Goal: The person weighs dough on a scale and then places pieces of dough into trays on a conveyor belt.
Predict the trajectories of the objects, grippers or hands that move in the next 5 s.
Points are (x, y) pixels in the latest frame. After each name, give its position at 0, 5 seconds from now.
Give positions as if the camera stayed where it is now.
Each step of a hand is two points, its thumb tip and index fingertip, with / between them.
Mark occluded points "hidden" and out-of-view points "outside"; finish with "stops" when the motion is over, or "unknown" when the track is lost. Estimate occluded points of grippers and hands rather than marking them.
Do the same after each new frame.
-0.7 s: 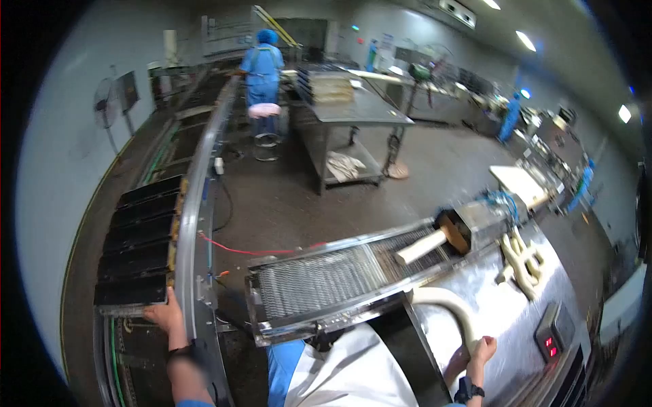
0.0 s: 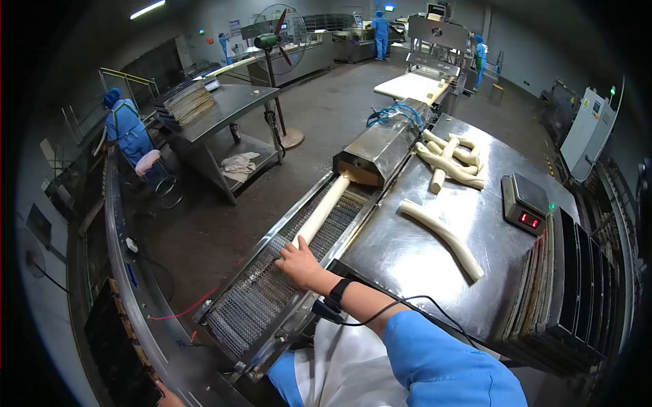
dough log: (322, 211) (528, 197)

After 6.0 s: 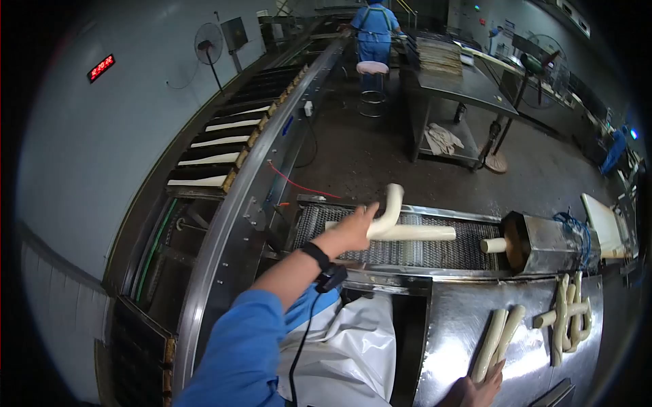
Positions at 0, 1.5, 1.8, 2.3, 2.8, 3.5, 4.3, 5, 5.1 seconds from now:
dough log: (489, 344) (489, 344) (489, 344) (489, 344) (485, 318) (485, 321) (147, 132) (136, 209) (136, 209)
dough log: (507, 336) (495, 328) (495, 328) (495, 328) (497, 325) (494, 323) (170, 124) (153, 187) (153, 187)
dough log: (387, 216) (260, 169) (210, 110) (113, 306) stops
dough log: (413, 233) (267, 146) (194, 93) (176, 159) stops
dough log: (494, 245) (251, 185) (155, 111) (183, 140) (183, 140) (183, 140) (151, 214) (124, 245) (120, 258)
dough log: hidden (371, 213) (371, 213) (362, 213) (368, 245) (155, 144) (126, 230) stops
dough log: hidden hidden hidden (472, 238) (472, 238) (472, 238) (472, 238) (383, 231) (379, 235)
left hand: (368, 236)/(373, 212) (260, 135)/(274, 132) (198, 86)/(208, 88) (360, 235)/(358, 217) (351, 258)/(349, 247) (189, 144)/(201, 142) (174, 205)/(163, 220) (164, 240)/(158, 236) (167, 237)/(156, 228)
right hand: (468, 383)/(505, 360) (458, 377)/(486, 368) (460, 370)/(488, 357) (451, 378)/(480, 361) (452, 364)/(474, 355) (454, 359)/(472, 350) (188, 105)/(204, 86) (345, 244)/(345, 230) (338, 246)/(341, 231)

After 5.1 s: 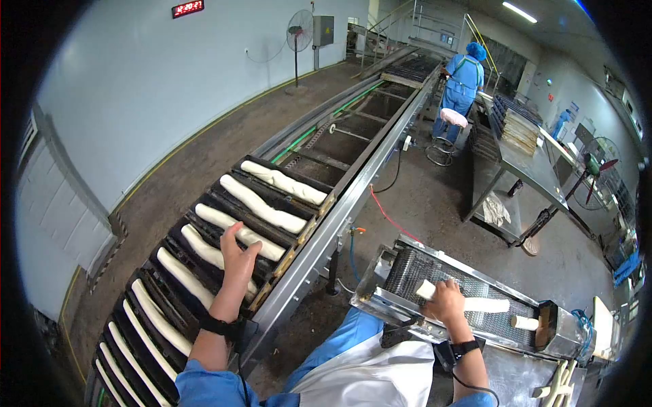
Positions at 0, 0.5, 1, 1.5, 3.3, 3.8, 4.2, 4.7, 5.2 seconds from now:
dough log: (466, 302) (504, 356) (510, 399) stops
dough log: (525, 323) (525, 323) (525, 323) (516, 309) hidden hidden outside (523, 400) (514, 381)
dough log: hidden hidden hidden hidden (570, 378) (570, 378) (570, 378) (518, 318) (466, 310)
left hand: (257, 244)/(241, 226) (344, 260)/(352, 247) (343, 251)/(347, 238) (345, 245)/(346, 236) unknown
right hand: (434, 304)/(439, 291) (519, 398)/(515, 395) (490, 365)/(496, 362) (470, 310)/(474, 299) unknown

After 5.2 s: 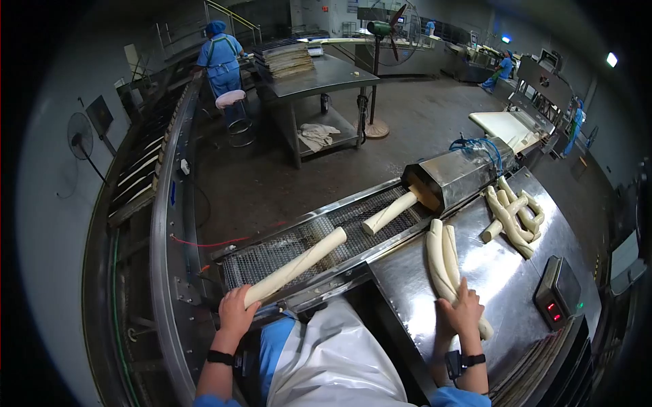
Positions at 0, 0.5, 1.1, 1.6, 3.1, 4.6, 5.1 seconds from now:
dough log: (438, 263) (463, 267) stops
dough log: (293, 269) (270, 284) (433, 269) (464, 269) stops
dough log: (391, 213) (391, 213) (391, 213) (391, 213) (439, 280) (452, 265) (452, 265)
dough log: hidden hidden hidden (379, 205) (379, 205) (315, 250) (286, 269)
left hand: (259, 305)/(251, 287) (283, 319)/(281, 313) (222, 276)/(225, 263) (274, 354)/(266, 348) (205, 352)/(204, 353) (293, 280)/(285, 268) (268, 287)/(272, 287)
right hand: (441, 304)/(466, 278) (391, 332)/(401, 307) (447, 297)/(456, 278) (384, 299)/(384, 275) (476, 305)/(476, 307) (472, 309)/(493, 299) (463, 303)/(487, 278)

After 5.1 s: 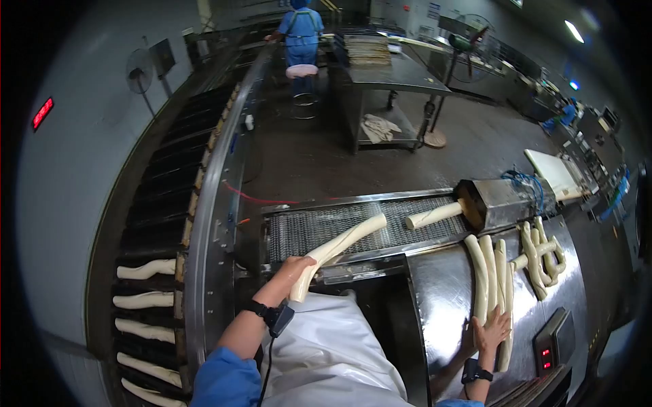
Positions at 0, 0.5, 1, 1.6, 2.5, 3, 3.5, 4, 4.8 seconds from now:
black multi-slot baking tray: hidden (182, 145) (182, 145) (182, 145) (182, 145) (182, 145) (182, 145) (191, 136) (219, 121)
dough log: (501, 280) (501, 280) (382, 250) (153, 215) (153, 215) (158, 220) (154, 213) (154, 213) hidden
dough log: (491, 277) (491, 277) (363, 246) (141, 240) (154, 251) (145, 254) (156, 266) (144, 220) hidden
dough log: (480, 280) (480, 280) (339, 230) (133, 267) (133, 267) (133, 267) (133, 267) hidden hidden
dough log: (334, 247) (149, 246) (135, 287) (132, 294) (132, 294) (132, 294) (132, 294) hidden hidden
dough log: (435, 215) (435, 215) (435, 215) (435, 215) (213, 129) (164, 201) (164, 201) (164, 201) hidden
dough log: hidden hidden hidden hidden hidden (310, 135) (349, 134) (345, 113) (463, 183)
left hand: (312, 260)/(313, 261) (145, 242)/(153, 231) (147, 284)/(141, 282) (148, 273)/(139, 268) (157, 238)/(145, 248) (156, 222)/(146, 215) (142, 238)/(142, 234) (206, 163)/(194, 163) (222, 145)/(212, 138)
right hand: (475, 322)/(502, 306) (461, 337)/(477, 318) (401, 225)/(393, 222) (258, 202)/(253, 188) (214, 112)/(220, 109) (246, 154)/(243, 147) (324, 147)/(319, 136) (330, 134)/(331, 125) (458, 216)/(483, 208)

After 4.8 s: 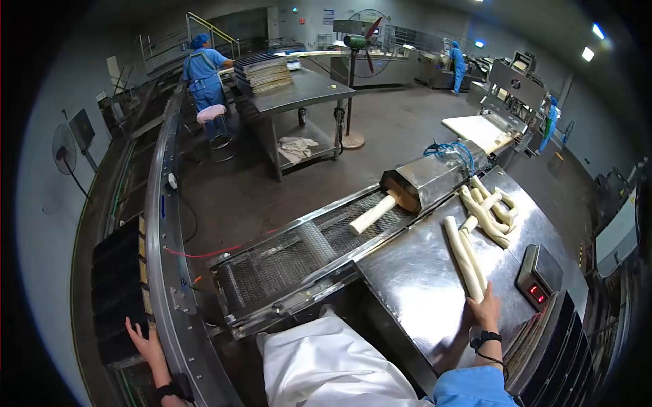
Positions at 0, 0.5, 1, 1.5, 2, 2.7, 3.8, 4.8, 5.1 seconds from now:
black multi-slot baking tray: (122, 290) (117, 289) (106, 325) (101, 330) (89, 330) hidden hidden hidden hidden
dough log: (474, 261) (463, 271) (321, 306) (96, 378) hidden hidden hidden hidden hidden
dough log: (461, 259) (448, 280) (292, 321) (121, 348) (132, 357) (110, 388) outside hidden hidden
dough log: (373, 214) (373, 214) (373, 214) (373, 214) (271, 260) (215, 290) (137, 406) outside outside
dough log: hidden hidden hidden hidden (322, 241) (322, 241) (313, 241) (258, 283) (125, 307)
left hand: (148, 327)/(129, 318) (153, 335)/(138, 343) (159, 355)/(142, 378) (167, 374)/(148, 393) (148, 387)/(124, 395) (102, 375)/(102, 373) outside outside outside
right hand: (469, 303)/(491, 282) (453, 329)/(460, 313) (345, 300)/(318, 272) (140, 335)/(120, 323) (248, 292)/(239, 267) (219, 289)/(218, 275) (301, 257)/(299, 248) (250, 291)/(249, 277) (136, 287)/(136, 254)

